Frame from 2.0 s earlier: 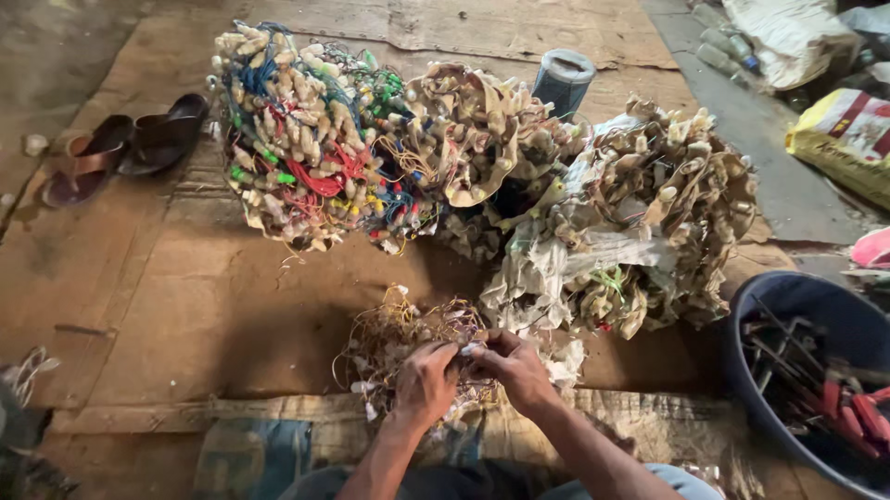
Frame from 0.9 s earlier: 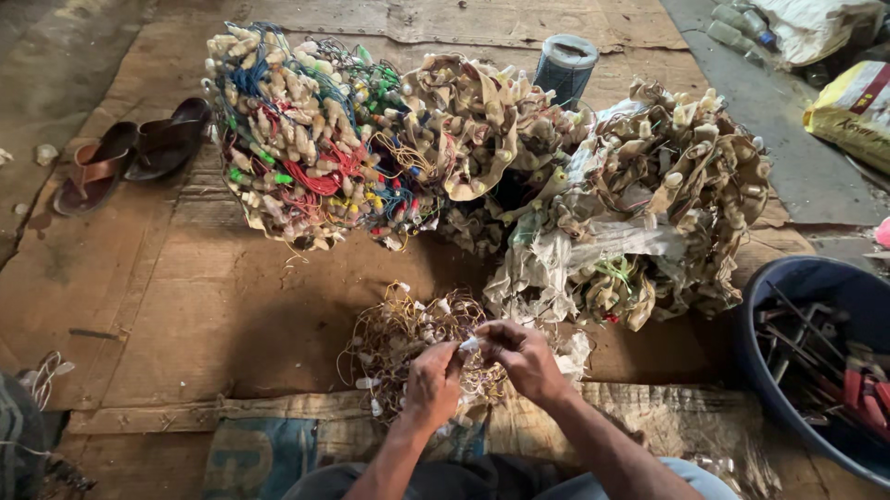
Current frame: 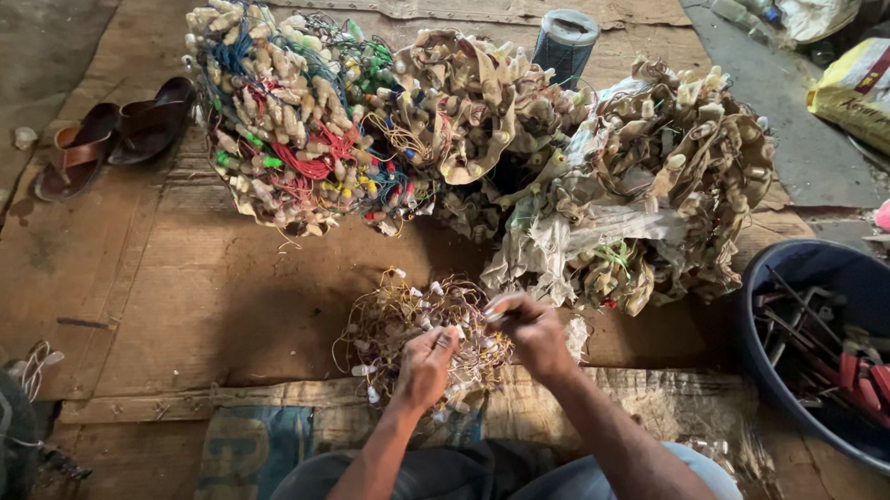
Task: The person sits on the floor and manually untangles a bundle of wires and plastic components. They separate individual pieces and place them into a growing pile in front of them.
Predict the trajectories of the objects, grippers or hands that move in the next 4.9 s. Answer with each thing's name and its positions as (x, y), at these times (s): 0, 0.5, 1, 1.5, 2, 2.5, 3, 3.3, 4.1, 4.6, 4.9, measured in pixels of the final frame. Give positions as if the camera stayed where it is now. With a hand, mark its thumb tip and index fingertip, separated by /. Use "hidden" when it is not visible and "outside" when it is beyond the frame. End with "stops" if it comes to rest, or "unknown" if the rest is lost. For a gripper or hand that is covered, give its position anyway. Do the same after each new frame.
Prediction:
left hand: (448, 327)/(452, 355) (457, 345)/(461, 362) (444, 342)/(455, 341) (472, 347)/(479, 339) (434, 348)/(448, 349) (451, 333)/(430, 307) (461, 350)/(461, 343) (459, 354)/(462, 347) (472, 354)/(462, 354) (459, 343)/(442, 307) (466, 348)/(459, 326)
right hand: (500, 320)/(494, 317) (488, 361)/(495, 344) (501, 315)/(497, 313) (483, 333)/(477, 334) (499, 314)/(487, 304) (487, 324)/(486, 319) (473, 339)/(465, 338) (467, 342)/(466, 338) (473, 342)/(474, 337) (502, 314)/(499, 312) (483, 340)/(491, 334)

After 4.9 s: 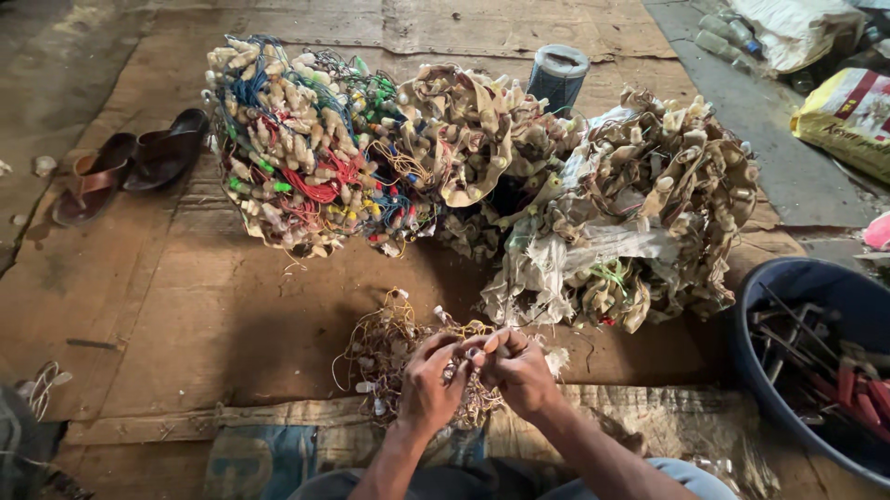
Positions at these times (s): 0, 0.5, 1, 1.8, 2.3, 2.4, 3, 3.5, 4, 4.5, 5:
left hand: (466, 364)/(459, 342) (460, 359)/(458, 347) (450, 354)/(445, 345) (456, 359)/(459, 342) (454, 352)/(453, 343) (456, 353)/(454, 341) (440, 344)/(443, 336) (432, 341)/(405, 318) (462, 362)/(462, 352) (465, 364)/(462, 352) (402, 333)/(414, 336)
right hand: (482, 355)/(491, 349) (509, 322)/(505, 321) (470, 344)/(475, 339) (482, 337)/(481, 322) (470, 345)/(461, 340) (472, 343)/(466, 346) (524, 327)/(518, 318) (479, 345)/(477, 347) (478, 349)/(473, 345) (476, 345)/(475, 350) (513, 344)/(509, 337)

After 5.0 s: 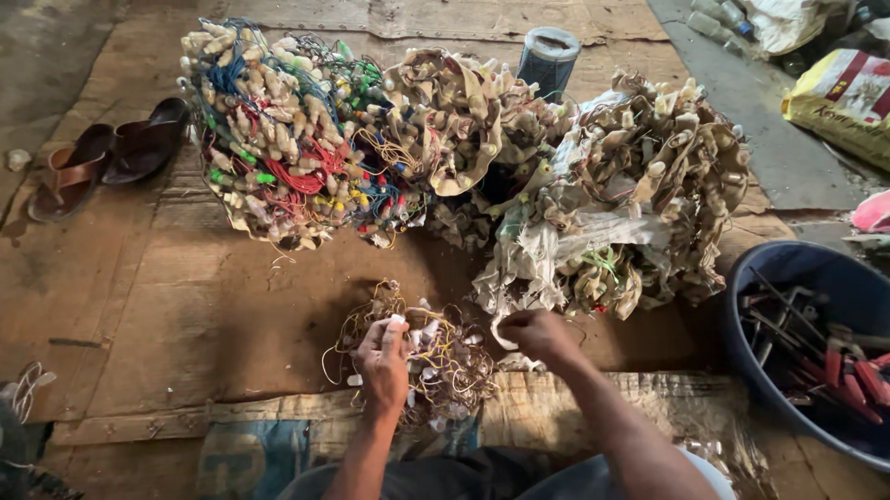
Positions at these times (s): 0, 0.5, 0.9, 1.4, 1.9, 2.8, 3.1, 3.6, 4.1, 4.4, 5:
left hand: (393, 325)/(406, 328) (420, 328)/(405, 305) (464, 356)/(457, 344) (464, 355)/(458, 364) (461, 357)/(461, 360) (433, 332)/(445, 341) (392, 311)/(407, 319) (383, 314)/(393, 324) (393, 319)/(405, 327) (371, 319)/(360, 313) (456, 356)/(457, 347)
right hand: (506, 334)/(502, 327) (473, 328)/(470, 321) (473, 335)/(470, 345) (474, 334)/(466, 339) (472, 341)/(466, 343) (512, 302)/(505, 297) (619, 380)/(623, 378) (571, 353)/(567, 343) (448, 377)/(445, 373) (473, 378)/(465, 373) (474, 342)/(470, 341)

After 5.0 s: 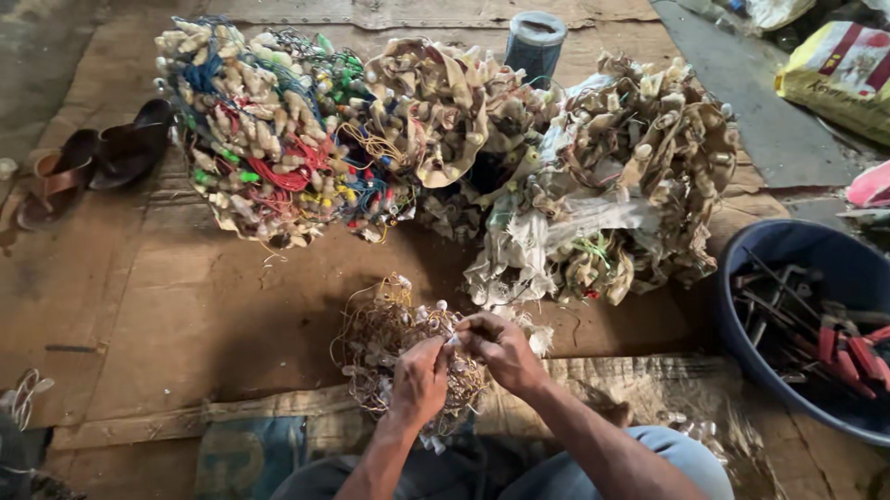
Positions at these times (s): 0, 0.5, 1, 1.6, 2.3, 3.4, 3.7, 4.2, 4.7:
left hand: (446, 347)/(447, 339) (450, 349)/(448, 344) (405, 328)/(418, 337) (439, 344)/(433, 317) (452, 345)/(447, 342) (417, 326)/(417, 324) (431, 347)/(423, 314) (452, 352)/(451, 337) (447, 346)/(446, 336)
right hand: (463, 333)/(459, 331) (469, 335)/(466, 334) (468, 363)/(456, 350) (467, 349)/(459, 326) (467, 330)/(466, 337) (452, 354)/(454, 360) (464, 336)/(469, 338) (462, 330)/(464, 343) (465, 338)/(461, 333)

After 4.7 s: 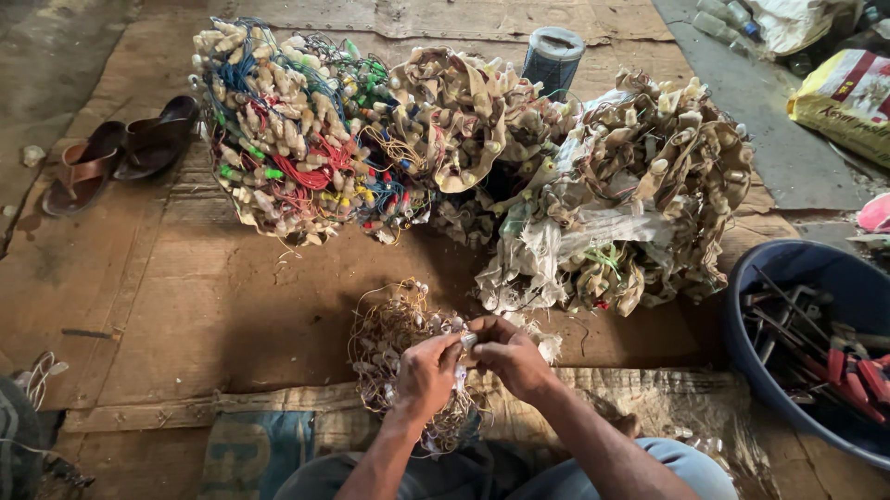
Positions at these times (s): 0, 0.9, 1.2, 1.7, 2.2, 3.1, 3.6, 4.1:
left hand: (459, 347)/(458, 337) (424, 337)/(431, 334) (424, 338)/(431, 338) (450, 355)/(448, 354) (431, 325)/(439, 328) (446, 336)/(450, 336) (442, 333)/(447, 340) (418, 327)/(422, 342)
right hand: (477, 339)/(473, 335) (465, 345)/(471, 342) (469, 326)/(477, 323) (462, 319)/(464, 312) (436, 359)/(432, 352) (461, 334)/(460, 357) (461, 334)/(455, 349) (495, 309)/(499, 321)

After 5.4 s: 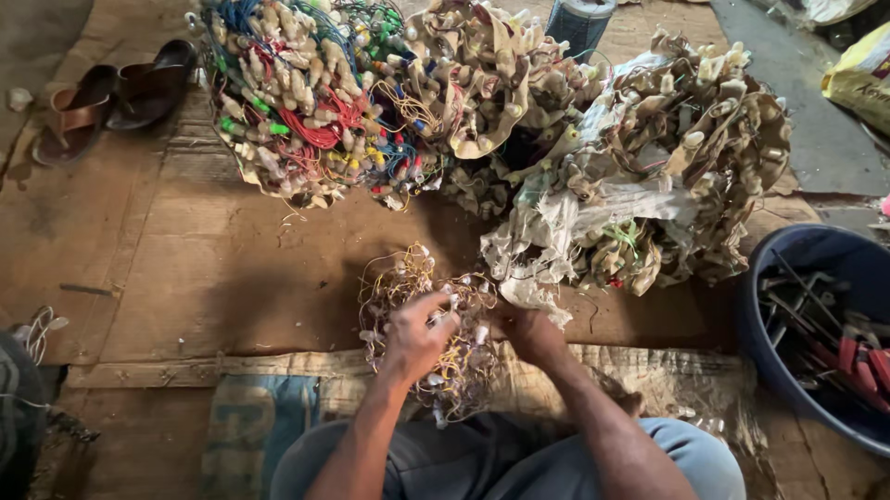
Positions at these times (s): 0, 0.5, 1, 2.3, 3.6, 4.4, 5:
tangled bundle of thin wires with white plastic sockets: (428, 332) (426, 317) (448, 283) (437, 299) (438, 304) (432, 298) (434, 297)
left hand: (457, 325)/(444, 299) (439, 288)/(434, 288) (458, 360)/(451, 325) (470, 311)/(467, 311) (432, 281)/(449, 289) (478, 318)/(479, 300) (470, 309)/(472, 299)
right hand: (501, 321)/(497, 318) (460, 354)/(474, 311) (532, 265)/(543, 260) (496, 297)/(492, 293) (512, 341)/(515, 343) (495, 312)/(490, 306) (489, 306)/(486, 297)

